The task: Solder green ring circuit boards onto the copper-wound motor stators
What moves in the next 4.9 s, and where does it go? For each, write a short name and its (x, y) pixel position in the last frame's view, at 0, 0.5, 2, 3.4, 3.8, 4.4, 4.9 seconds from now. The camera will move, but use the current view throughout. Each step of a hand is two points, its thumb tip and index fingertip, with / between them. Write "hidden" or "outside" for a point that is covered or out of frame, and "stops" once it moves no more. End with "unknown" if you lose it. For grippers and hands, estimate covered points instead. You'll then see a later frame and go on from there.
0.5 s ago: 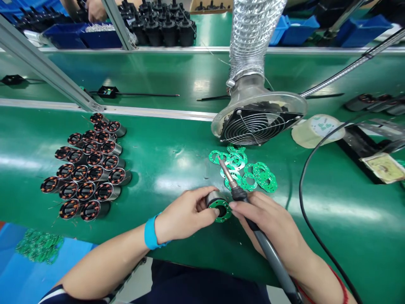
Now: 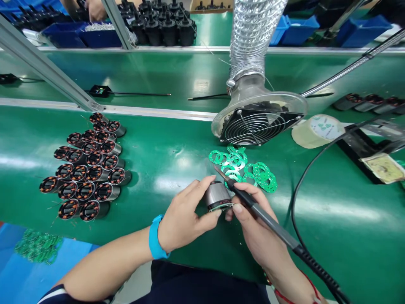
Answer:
soldering iron: (256, 209) (248, 213) (248, 240) hidden hidden (252, 221) (242, 190)
motor stator with green ring board: (218, 197) (223, 207) (222, 248) (173, 95) stops
copper-wound motor stator: (106, 192) (106, 192) (106, 192) (94, 200) (153, 204) (221, 208) (202, 197)
left hand: (213, 205)/(218, 179) (228, 207)/(228, 199) (222, 243)/(224, 242) (101, 204)/(98, 198) (155, 211)/(159, 198) (219, 219)/(223, 202) (199, 200)/(207, 194)
right hand: (234, 200)/(235, 187) (219, 217)/(231, 190) (231, 238)/(220, 233) unknown

